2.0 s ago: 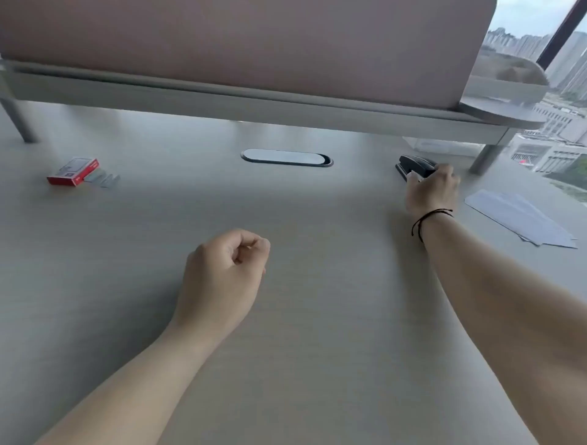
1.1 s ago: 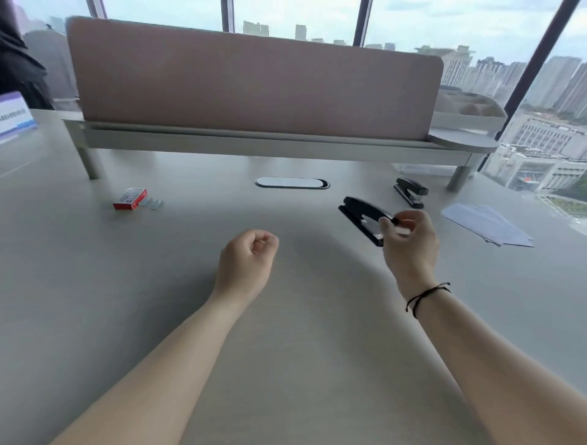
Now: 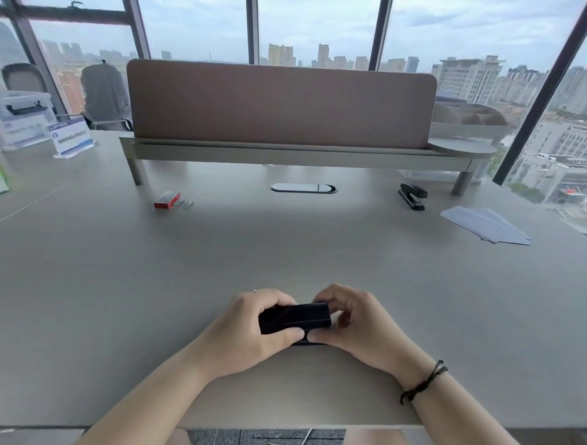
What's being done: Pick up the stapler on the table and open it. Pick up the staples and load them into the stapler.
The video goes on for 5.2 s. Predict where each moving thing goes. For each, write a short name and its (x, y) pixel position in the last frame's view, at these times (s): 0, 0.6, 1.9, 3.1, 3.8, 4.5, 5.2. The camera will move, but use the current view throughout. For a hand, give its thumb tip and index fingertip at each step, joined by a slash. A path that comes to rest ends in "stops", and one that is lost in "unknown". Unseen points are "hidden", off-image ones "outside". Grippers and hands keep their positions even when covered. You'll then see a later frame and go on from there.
black stapler: (295, 321) (283, 319) (265, 336) stops
silver strip of staples: (188, 204) (188, 204) (188, 204) (189, 205) (199, 211) (262, 252) (278, 289)
left hand: (301, 331)/(299, 312) (290, 301)/(292, 283) (202, 271)/(201, 270) (167, 215)/(173, 214) (174, 216)/(174, 212) (269, 262)/(260, 252) (279, 299)/(279, 293)
right hand: (310, 335)/(314, 313) (309, 339)/(311, 311) (296, 293)/(298, 287) (180, 207)/(190, 203) (192, 212)/(200, 211) (259, 250)/(258, 257) (282, 288)/(286, 276)

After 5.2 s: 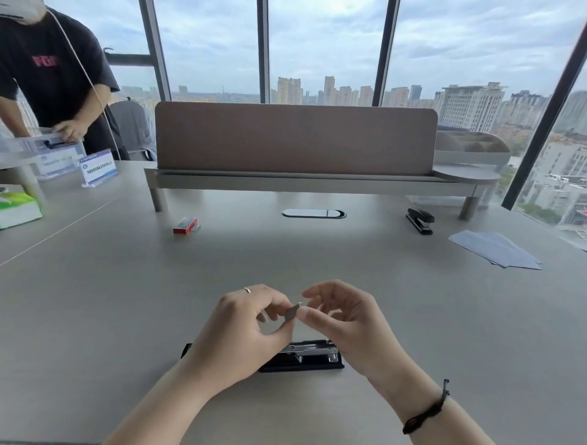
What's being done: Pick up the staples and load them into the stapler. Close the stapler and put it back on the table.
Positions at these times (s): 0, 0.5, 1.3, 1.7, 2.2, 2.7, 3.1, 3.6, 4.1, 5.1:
black stapler: (275, 357) (275, 357) (275, 357) (275, 357) (283, 360) (283, 358) (285, 358) (266, 357) (265, 353) (302, 350)
silver strip of staples: (293, 312) (295, 328) (297, 335) (296, 338) (291, 338) (313, 337) (320, 336) hidden hidden hidden
left hand: (293, 321)/(293, 316) (294, 339)/(296, 332) (292, 346)/(293, 345) (289, 348)/(294, 345) (283, 353)/(276, 349) (304, 351)/(306, 346) (307, 348)/(312, 344) (226, 369)/(233, 345) (210, 363)/(218, 336) (300, 357)/(304, 330)
right hand: (296, 310)/(299, 299) (301, 337)/(301, 331) (306, 350)/(308, 343) (306, 351)/(306, 342) (304, 361)/(301, 343) (304, 363)/(307, 327) (302, 364)/(310, 329) (318, 371)/(319, 340) (316, 371)/(319, 352) (317, 371)/(327, 351)

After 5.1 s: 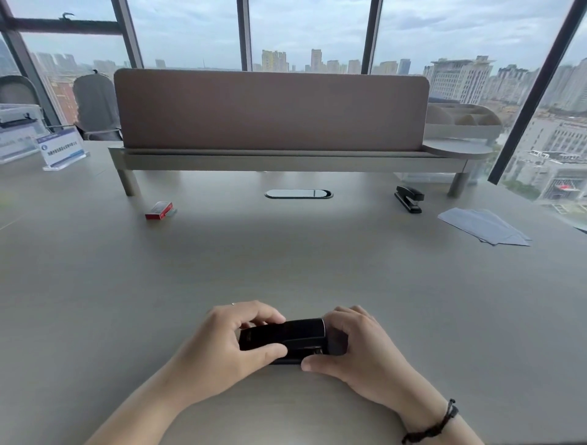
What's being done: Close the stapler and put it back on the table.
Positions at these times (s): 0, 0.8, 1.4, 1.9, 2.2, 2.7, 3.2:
black stapler: (286, 339) (284, 343) (283, 341) (288, 346) (290, 343) (349, 259) (383, 201)
left hand: (281, 352)/(285, 322) (263, 358)/(271, 328) (263, 351)/(265, 319) (277, 377)/(271, 346) (284, 391)/(290, 364) (341, 283)/(350, 275) (380, 216)/(380, 214)
right hand: (299, 365)/(311, 343) (313, 338)/(311, 337) (306, 351)/(308, 332) (307, 388)/(306, 372) (301, 391)/(301, 381) (357, 286)/(365, 282) (391, 217)/(386, 214)

